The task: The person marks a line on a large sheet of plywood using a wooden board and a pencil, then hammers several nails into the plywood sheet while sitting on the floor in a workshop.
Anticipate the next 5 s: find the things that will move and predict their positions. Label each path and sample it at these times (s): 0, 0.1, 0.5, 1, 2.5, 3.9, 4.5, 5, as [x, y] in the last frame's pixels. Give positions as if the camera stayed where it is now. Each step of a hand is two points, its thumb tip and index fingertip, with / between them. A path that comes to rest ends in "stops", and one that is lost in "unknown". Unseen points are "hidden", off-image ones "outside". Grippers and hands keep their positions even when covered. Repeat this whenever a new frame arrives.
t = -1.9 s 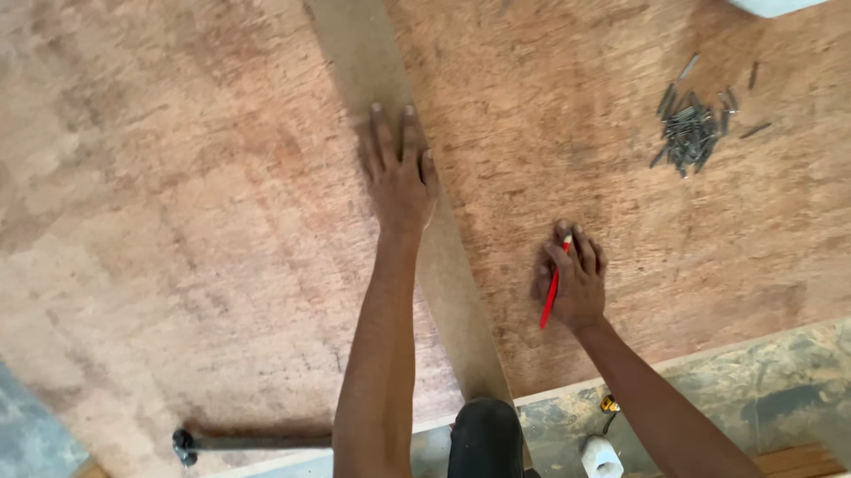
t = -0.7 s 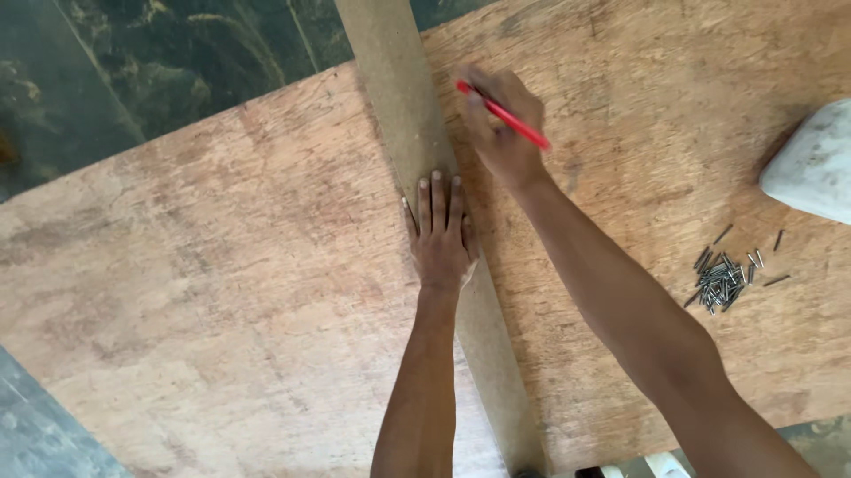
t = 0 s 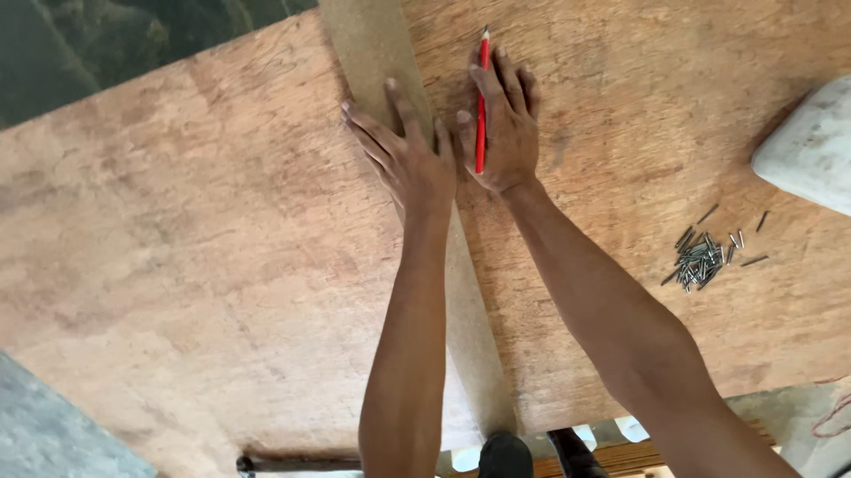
long wooden board: [422, 186] [422, 180] [418, 178] [421, 185] [446, 281] [393, 295] [169, 226] [169, 226]
red pencil: [481, 101] [480, 100] [479, 100] [481, 100] [514, 339] [503, 444] [513, 458] [669, 346]
ball-peen hammer: [303, 465] [303, 465] [303, 465] [303, 465] [303, 465] [303, 465] [303, 465] outside
left hand: [440, 125]/[392, 84] [436, 110]/[388, 74] [435, 110]/[390, 76] [434, 125]/[421, 81] [453, 230]/[444, 217] [449, 353]/[401, 352] [308, 463]/outside outside
right hand: [464, 110]/[476, 68] [462, 111]/[476, 68] [459, 111]/[475, 64] [458, 108]/[457, 66] [506, 344]/[496, 333] [485, 456]/[494, 448] outside/[505, 458] [636, 368]/[680, 351]

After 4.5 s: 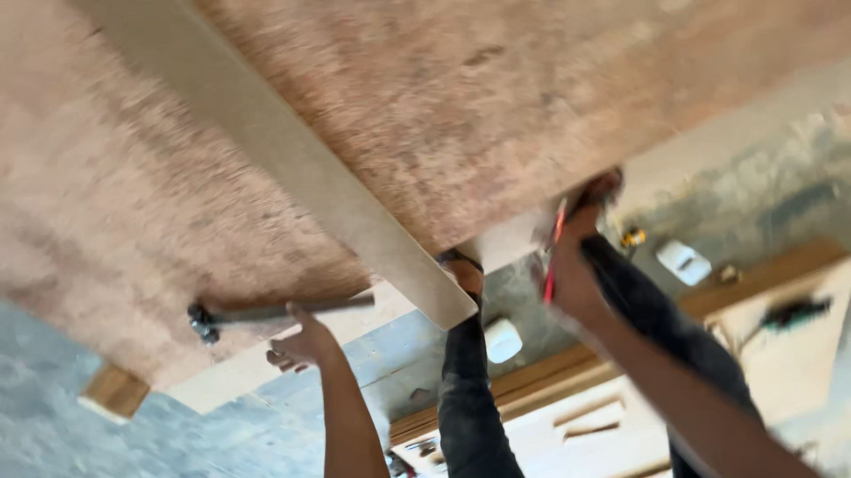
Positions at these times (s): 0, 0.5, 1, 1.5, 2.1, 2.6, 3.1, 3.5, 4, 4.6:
red pencil: [555, 252] outside outside outside outside outside stops
ball-peen hammer: [277, 312] [321, 314] outside outside outside outside outside outside outside outside
left hand: [292, 310]/[273, 351] [343, 305]/[352, 311] outside outside outside outside outside outside outside outside
right hand: [541, 268]/[545, 240] [707, 32]/outside outside outside outside outside outside outside outside outside

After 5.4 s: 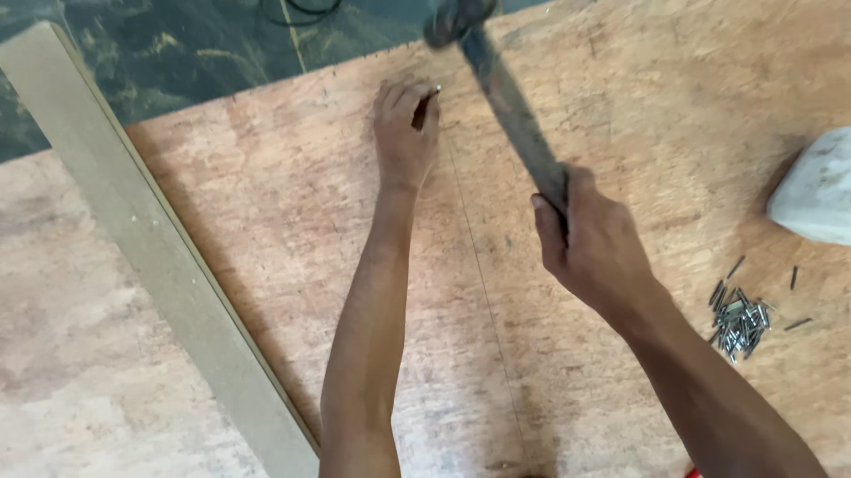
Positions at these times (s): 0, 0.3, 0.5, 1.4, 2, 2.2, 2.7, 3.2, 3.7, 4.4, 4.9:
ball-peen hammer: [525, 133] [517, 138] [526, 130] [515, 147] [516, 143] [509, 162] [533, 151] [505, 165] [560, 153] [572, 167] [503, 167]
left hand: [433, 96]/[429, 88] [433, 97]/[432, 88] [436, 99]/[434, 92] [441, 168]/[429, 137] [470, 249]/[465, 211] stops
right hand: [539, 201]/[560, 177] [532, 192]/[553, 185] [540, 198]/[556, 194] [521, 193]/[543, 180] [528, 192]/[548, 185] [522, 208]/[544, 195] [529, 192]/[550, 181] [521, 216]/[539, 203] [542, 194]/[563, 174] [544, 200]/[570, 186] [512, 204]/[532, 195]

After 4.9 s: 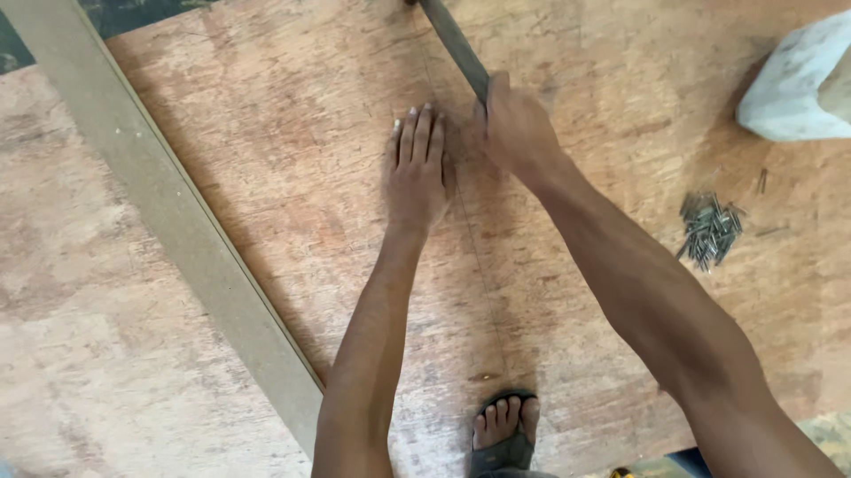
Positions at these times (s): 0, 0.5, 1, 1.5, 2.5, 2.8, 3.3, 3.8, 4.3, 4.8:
ball-peen hammer: [468, 64] [472, 48] [514, 112] [578, 193] [573, 206] [572, 204] [572, 201] [557, 198] [532, 168] [524, 158]
small steel nail: hidden hidden hidden [686, 171] [425, 126] hidden hidden hidden hidden [433, 96]
left hand: [445, 156]/[438, 114] [444, 148]/[437, 108] [446, 152]/[440, 109] [688, 173]/[681, 164] [429, 133]/[428, 127] [427, 102]/[426, 104] [430, 101]/[429, 100] [431, 100]/[426, 92] stops
right hand: [478, 103]/[498, 93] [469, 78]/[488, 59] [510, 133]/[520, 132] [575, 210]/[565, 220] [558, 214]/[550, 229] [558, 214]/[550, 229] [559, 214]/[550, 227] [547, 231]/[550, 222] [533, 205]/[553, 182] [529, 197]/[550, 175]

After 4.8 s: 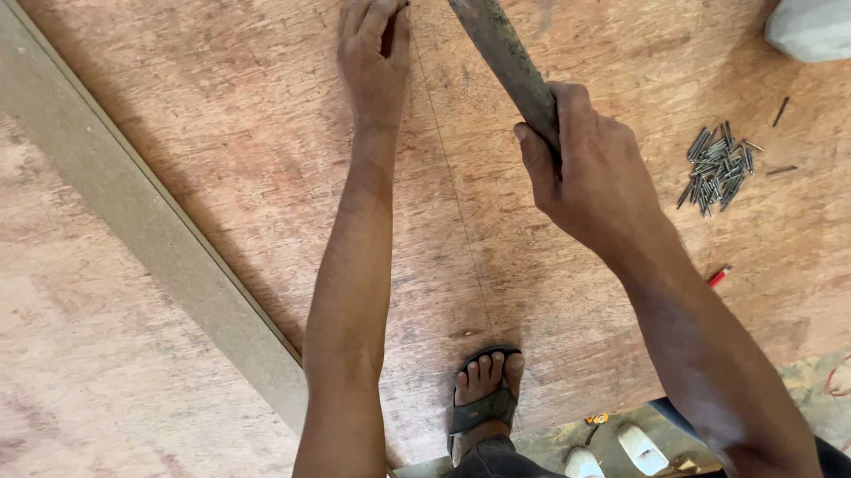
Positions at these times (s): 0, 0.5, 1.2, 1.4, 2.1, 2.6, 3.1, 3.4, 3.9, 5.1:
ball-peen hammer: [519, 77] [512, 63] [526, 68] [491, 78] [545, 77] [482, 99] [501, 70] [485, 83] [490, 82] [497, 91]
left hand: [408, 12]/outside [404, 13]/outside [407, 17]/[400, 7] [406, 6]/[401, 3] [408, 75]/[409, 56] [418, 128]/[414, 100] [420, 129]/[413, 100] [421, 126]/[415, 95] [418, 133]/[408, 97] [425, 121]/[419, 87]
right hand: [524, 130]/[550, 100] [524, 126]/[544, 118] [518, 127]/[549, 104] [497, 122]/[523, 112] [527, 126]/[556, 110] [491, 143]/[515, 125] [501, 130]/[525, 117] [493, 137]/[515, 127] [498, 136]/[519, 116] [513, 134]/[535, 116]

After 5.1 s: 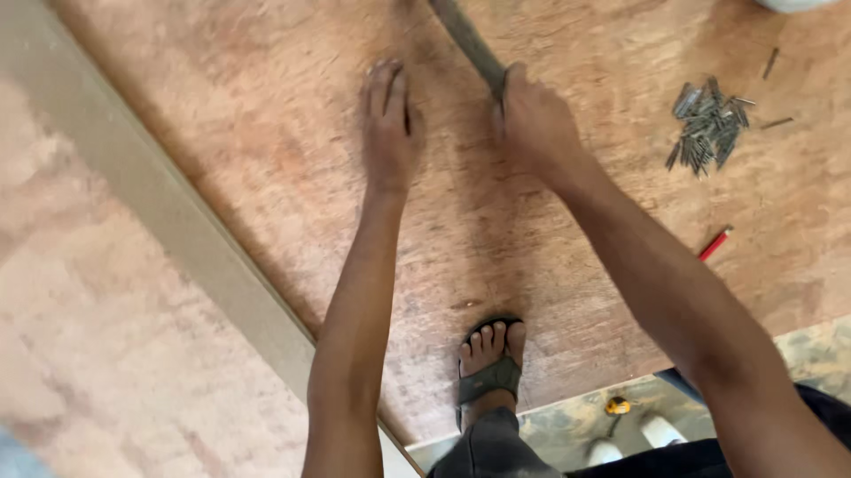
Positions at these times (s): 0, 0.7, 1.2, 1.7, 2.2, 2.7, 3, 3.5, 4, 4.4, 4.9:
ball-peen hammer: [481, 60] [546, 151] [539, 151] [549, 166] [551, 170] [521, 159] [511, 149] [522, 152] [495, 162] [498, 165] [496, 172]
left hand: [415, 95]/[407, 62] [693, 80]/[691, 78] [715, 121]/[748, 109] [423, 109]/[418, 102] [429, 103]/[425, 95] [428, 106]/[423, 100] [430, 106]/[426, 99] [430, 108]/[425, 103] [428, 108]/[424, 103] [428, 109]/[424, 102] [432, 177]/[428, 157]
right hand: [499, 101]/[519, 81] [531, 189]/[528, 193] [530, 183]/[530, 191] [534, 181]/[533, 194] [533, 189]/[532, 191] [539, 208]/[558, 180] [528, 201]/[548, 182] [527, 204]/[550, 180] [515, 207]/[535, 190] stops

